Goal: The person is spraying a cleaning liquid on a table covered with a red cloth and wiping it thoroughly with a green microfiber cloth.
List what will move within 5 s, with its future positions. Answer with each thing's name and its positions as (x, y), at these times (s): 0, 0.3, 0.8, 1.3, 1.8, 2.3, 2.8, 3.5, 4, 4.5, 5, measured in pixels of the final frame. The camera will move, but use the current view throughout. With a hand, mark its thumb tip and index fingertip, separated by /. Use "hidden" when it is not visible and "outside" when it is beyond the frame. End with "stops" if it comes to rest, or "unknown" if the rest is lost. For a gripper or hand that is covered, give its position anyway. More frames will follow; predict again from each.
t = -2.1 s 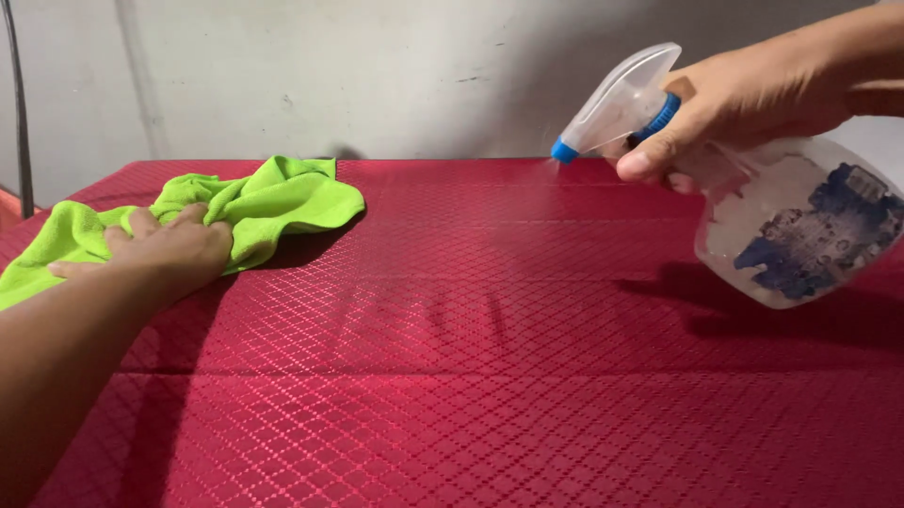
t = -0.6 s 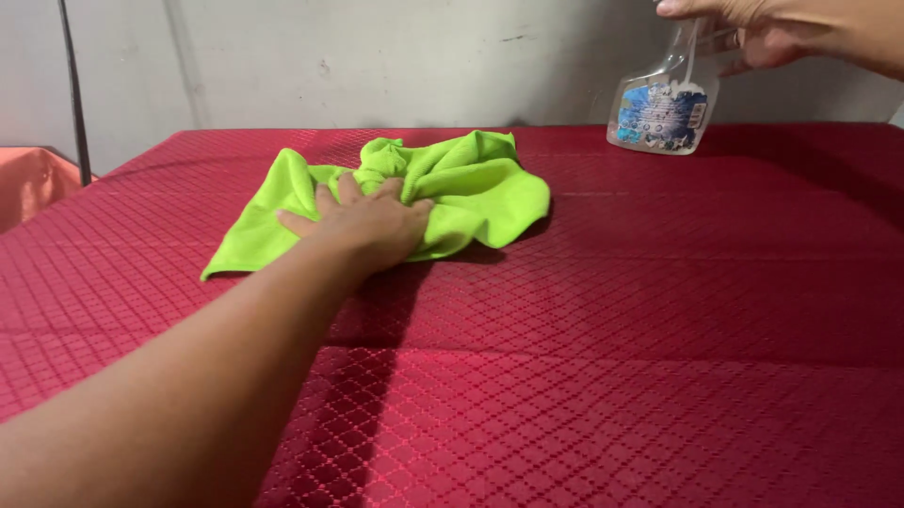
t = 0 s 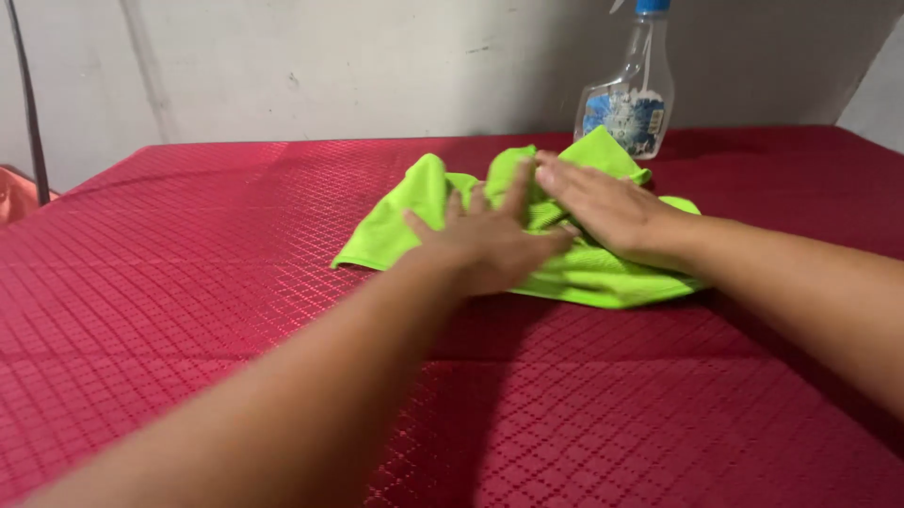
green microfiber cloth: (525, 233) (501, 221) (487, 278) (488, 213) (509, 303) (498, 244) (502, 252) (516, 256) (516, 249) (534, 346) (508, 203)
left hand: (570, 230)/(518, 164) (489, 219)/(447, 163) (487, 302)/(464, 243) (477, 197)/(451, 171) (498, 290)/(468, 240) (493, 222)/(474, 178) (488, 258)/(463, 200) (502, 236)/(492, 198) (486, 214)/(448, 180) (522, 328)/(515, 257) (498, 187)/(473, 159)
right hand: (544, 184)/(552, 171) (528, 205)/(567, 173) (539, 294)/(527, 245) (515, 231)/(510, 170) (575, 292)/(552, 231) (529, 221)/(520, 184) (528, 226)/(523, 192) (530, 219)/(524, 178) (531, 236)/(531, 179) (612, 327)/(561, 257) (519, 201)/(519, 158)

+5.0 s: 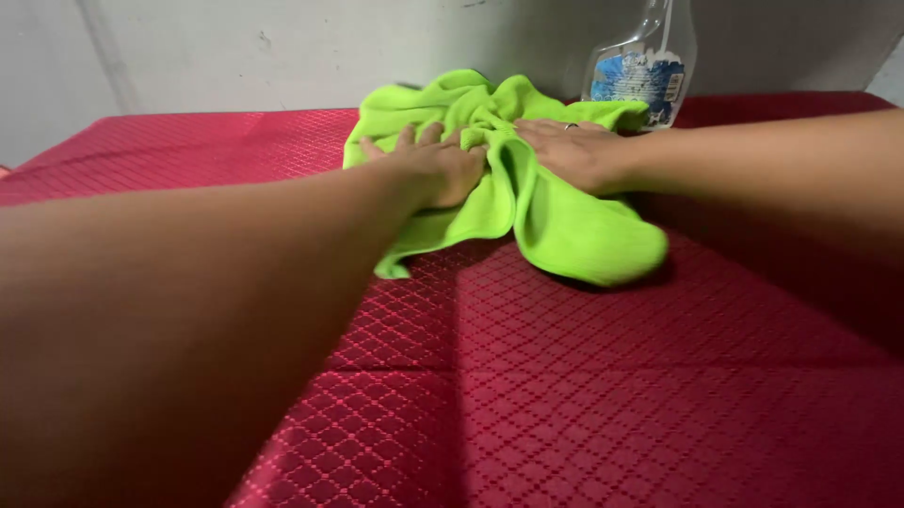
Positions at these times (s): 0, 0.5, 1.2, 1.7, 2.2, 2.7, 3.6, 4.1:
green microfiber cloth: (501, 169) (597, 280) (663, 255) (401, 255) (511, 256) (716, 283) (358, 282) (555, 257)
left hand: (492, 153)/(466, 127) (567, 230)/(520, 184) (641, 213)/(602, 149) (390, 219)/(354, 179) (478, 214)/(426, 179) (697, 261)/(649, 200) (345, 243)/(293, 208) (537, 222)/(490, 181)
right hand: (513, 169)/(512, 126) (647, 253)/(613, 204) (649, 190)/(675, 168) (405, 206)/(423, 176) (518, 215)/(529, 170) (745, 225)/(765, 198) (370, 246)/(375, 207) (569, 212)/(582, 180)

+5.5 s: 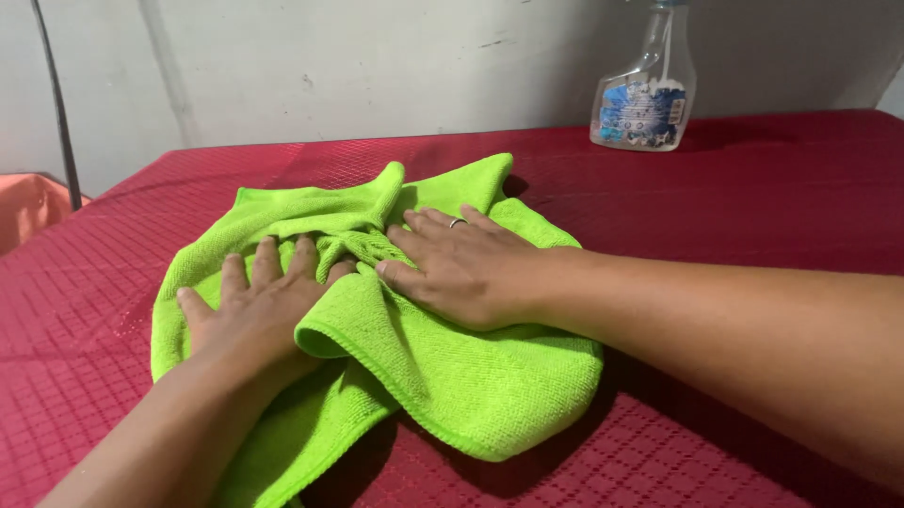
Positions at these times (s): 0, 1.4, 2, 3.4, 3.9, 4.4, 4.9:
green microfiber cloth: (370, 310) (613, 312) (554, 209) (524, 199) (531, 256) (569, 338) (526, 204)
left hand: (361, 282)/(301, 234) (597, 282)/(570, 232) (553, 229)/(522, 159) (502, 183)/(478, 145) (504, 273)/(470, 195) (541, 300)/(510, 228) (522, 192)/(485, 146)
right hand: (382, 271)/(396, 225) (621, 263)/(609, 209) (553, 177)/(559, 149) (539, 181)/(533, 146) (541, 224)/(557, 187) (613, 294)/(583, 233) (536, 185)/(544, 146)

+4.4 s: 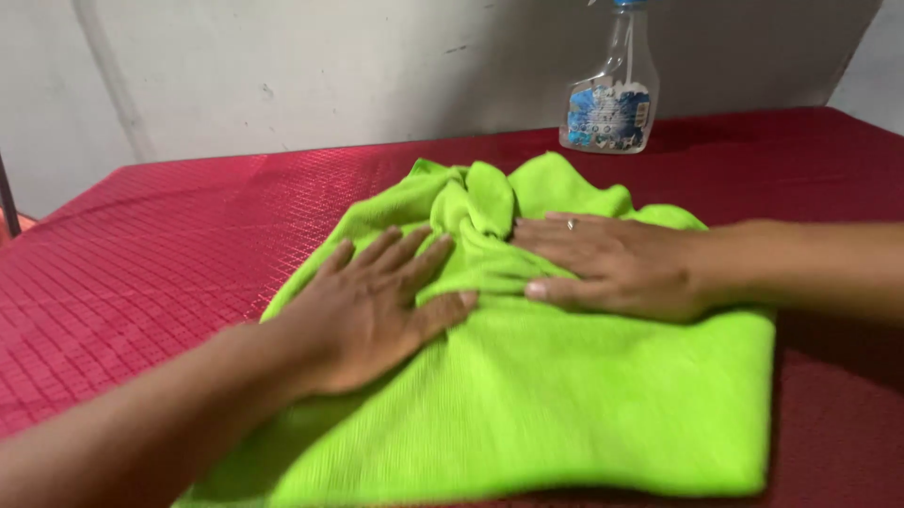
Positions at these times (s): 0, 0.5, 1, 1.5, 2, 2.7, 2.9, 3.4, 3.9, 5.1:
green microfiber cloth: (501, 332) (462, 203) (456, 269) (501, 328) (469, 207) (522, 348) (520, 338) (501, 227) (483, 274) (487, 207)
left hand: (466, 295)/(444, 228) (452, 192)/(419, 147) (452, 276)/(394, 196) (454, 291)/(446, 231) (440, 180)/(414, 150) (471, 307)/(441, 247) (484, 293)/(465, 234) (472, 196)/(455, 167) (453, 233)/(421, 201) (459, 182)/(428, 158)
right hand: (535, 286)/(516, 229) (468, 184)/(478, 146) (477, 233)/(490, 193) (548, 288)/(521, 227) (475, 185)/(474, 146) (577, 321)/(548, 251) (565, 307)/(536, 236) (505, 211)/(493, 161) (511, 273)/(499, 191) (508, 218)/(492, 153)

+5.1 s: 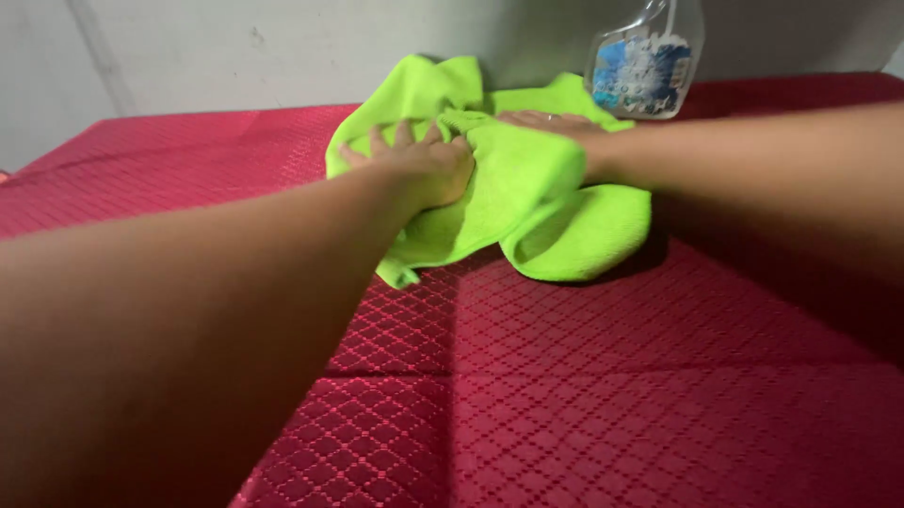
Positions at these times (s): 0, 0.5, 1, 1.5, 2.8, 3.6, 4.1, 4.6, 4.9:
green microfiber cloth: (487, 169) (513, 289) (529, 300) (473, 179) (539, 258) (362, 271) (578, 243) (626, 259) (497, 256)
left hand: (460, 140)/(432, 120) (476, 235)/(421, 197) (495, 254)/(468, 207) (449, 152)/(420, 132) (523, 223)/(504, 183) (328, 223)/(275, 196) (554, 205)/(507, 170) (602, 223)/(570, 181) (465, 216)/(431, 178)
right hand: (507, 181)/(493, 119) (564, 261)/(571, 207) (577, 258)/(557, 194) (508, 208)/(501, 133) (565, 260)/(556, 186) (379, 239)/(395, 188) (622, 198)/(633, 163) (660, 206)/(694, 169) (529, 219)/(552, 174)

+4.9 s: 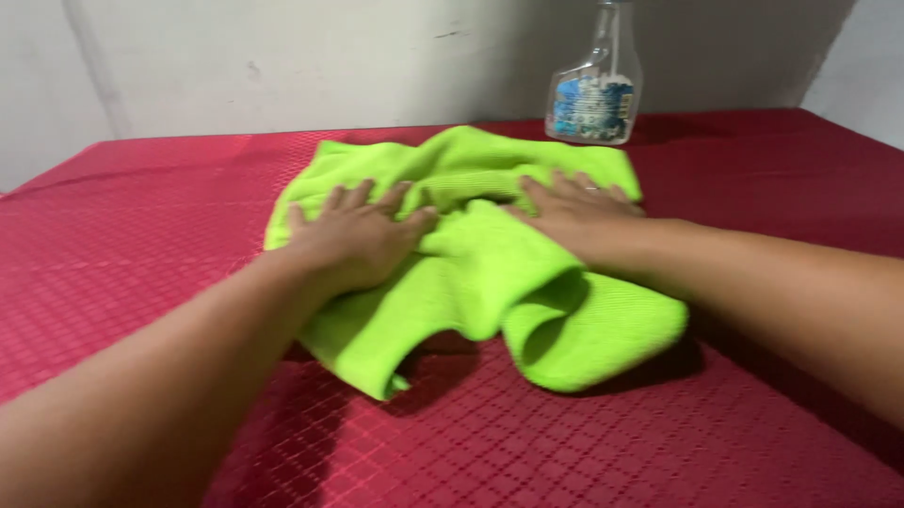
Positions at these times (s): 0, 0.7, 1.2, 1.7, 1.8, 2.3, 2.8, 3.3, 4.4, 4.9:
green microfiber cloth: (469, 254) (323, 353) (332, 289) (338, 236) (339, 244) (387, 313) (435, 330) (430, 232) (481, 332) (466, 228)
left hand: (434, 213)/(404, 176) (223, 375)/(255, 313) (285, 253)/(288, 216) (290, 207)/(255, 177) (287, 211)/(249, 186) (347, 327)/(345, 278) (393, 288)/(395, 238) (402, 208)/(385, 170) (449, 347)/(448, 270) (431, 187)/(414, 152)
right hand: (500, 218)/(525, 175) (371, 346)/(338, 264) (355, 266)/(323, 212) (395, 227)/(382, 173) (405, 241)/(379, 184) (452, 307)/(431, 241) (489, 316)/(481, 237) (455, 198)/(463, 153) (586, 364)/(548, 263) (489, 220)/(470, 153)

